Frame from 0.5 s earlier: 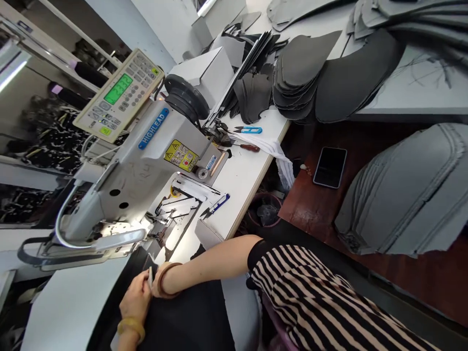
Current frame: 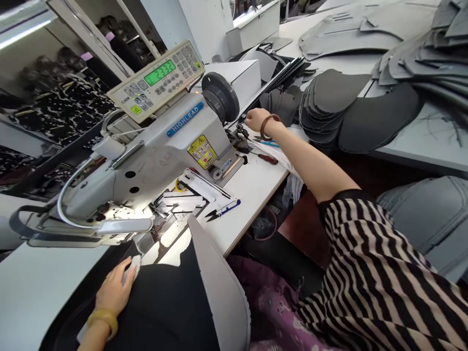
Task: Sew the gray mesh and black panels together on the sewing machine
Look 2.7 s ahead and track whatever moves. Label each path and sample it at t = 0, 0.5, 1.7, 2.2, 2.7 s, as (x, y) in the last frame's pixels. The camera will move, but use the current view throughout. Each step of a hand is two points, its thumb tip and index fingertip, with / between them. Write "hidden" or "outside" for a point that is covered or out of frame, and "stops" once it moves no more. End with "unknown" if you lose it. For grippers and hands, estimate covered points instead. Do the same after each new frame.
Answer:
large black seat cover panel: (168, 307) (147, 295) (138, 279) (144, 252) (153, 242)
small curved gray mesh piece: (132, 270) (120, 259) (102, 278) stops
left hand: (132, 266)/(131, 260) (120, 260)/(119, 258) (204, 259)/(209, 238) (195, 251)/(205, 233) (225, 208)/(236, 202)

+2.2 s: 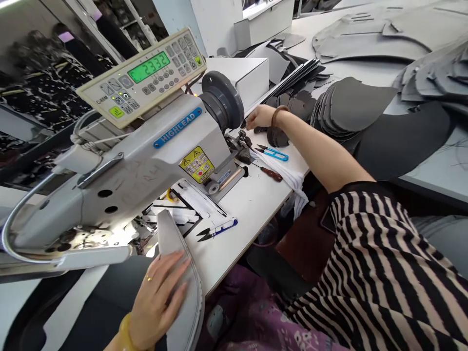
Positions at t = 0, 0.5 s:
large black seat cover panel: (113, 297) (125, 286)
left hand: (182, 280)/(194, 260) (219, 233)/(231, 227)

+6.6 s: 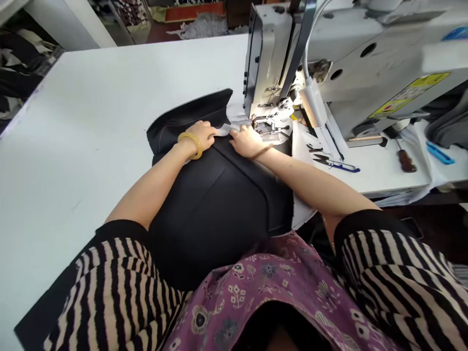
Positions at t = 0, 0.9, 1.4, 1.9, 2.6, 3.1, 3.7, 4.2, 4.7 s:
large black seat cover panel: (216, 205) (220, 210) (228, 208) (229, 208) (229, 206) (245, 210) (255, 203) (253, 204) (251, 202)
small curved gray mesh piece: (219, 131) (238, 145) (239, 144) (243, 144) (245, 144) (250, 141) (255, 138) stops
left hand: (211, 137)/(215, 135) (221, 149)/(237, 149) (224, 150)/(238, 150) (227, 148)/(241, 149) (227, 147)/(242, 149) (236, 150)/(246, 149) (243, 144)/(251, 143) stops
right hand: (231, 142)/(233, 138) (246, 162)/(239, 159) (251, 163)/(241, 159) (252, 164)/(240, 158) (254, 162)/(240, 159) (266, 155)/(254, 155) (271, 149)/(258, 149) stops

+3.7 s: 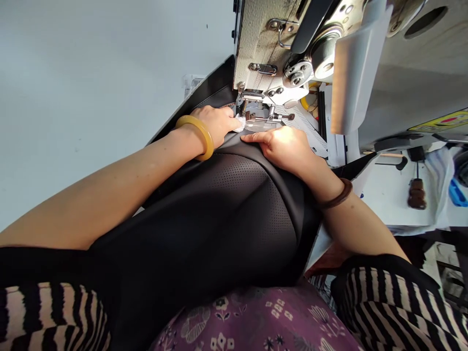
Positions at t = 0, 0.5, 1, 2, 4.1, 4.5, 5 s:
large black seat cover panel: (223, 210) (222, 209) (218, 207) (216, 212) (207, 194) stops
small curved gray mesh piece: (238, 124) (238, 123) (238, 121) (174, 49) stops
left hand: (224, 128)/(237, 128) (225, 129)/(238, 127) (224, 128)/(236, 129) (238, 165)/(218, 147) (216, 103)/(209, 116) stops

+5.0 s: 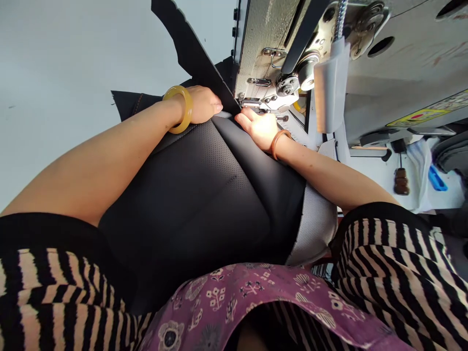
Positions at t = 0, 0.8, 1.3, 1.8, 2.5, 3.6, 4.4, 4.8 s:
large black seat cover panel: (212, 190) (210, 194) (213, 199) (213, 196) (218, 200) (218, 201) (206, 197) (211, 196)
small curved gray mesh piece: (196, 57) (196, 57) (196, 57) (216, 64) (181, 115) hidden (213, 129) (198, 125)
left hand: (218, 106)/(211, 119) (220, 113)/(215, 120) (218, 126)/(227, 126) (228, 114)/(227, 126) (225, 132)/(230, 131) unknown
right hand: (240, 124)/(236, 120) (241, 122)/(237, 121) (245, 134)/(237, 125) (244, 135)/(240, 131) (250, 135)/(241, 135) (258, 137)/(245, 134) (253, 138)/(248, 137) (261, 149)/(243, 145)

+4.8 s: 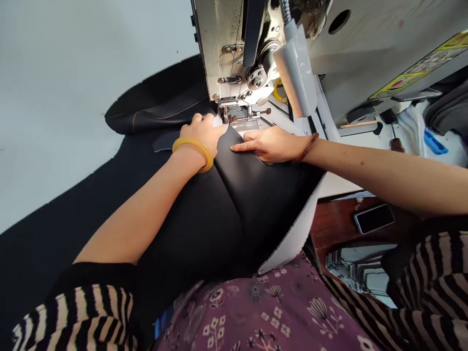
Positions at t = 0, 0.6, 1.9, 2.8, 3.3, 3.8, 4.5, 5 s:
large black seat cover panel: (208, 205) (188, 198) (157, 163) (155, 156) (154, 153) (145, 137) (155, 135) (150, 130)
small curved gray mesh piece: (183, 137) (208, 133) (220, 139) (222, 141) (222, 136) (217, 135) (217, 132) (215, 127)
left hand: (211, 143)/(223, 133) (217, 140)/(221, 135) (226, 170)/(221, 165) (218, 162)/(228, 154) (215, 155)/(225, 151) (204, 146)/(221, 141) (212, 150)/(220, 147) (210, 141)/(215, 141)
right hand: (249, 148)/(230, 148) (236, 154)/(233, 159) (240, 165)/(235, 163) (233, 174)/(227, 175) (234, 166)/(228, 167) (230, 156)/(225, 154) (233, 160)/(232, 157) (232, 147)/(231, 147)

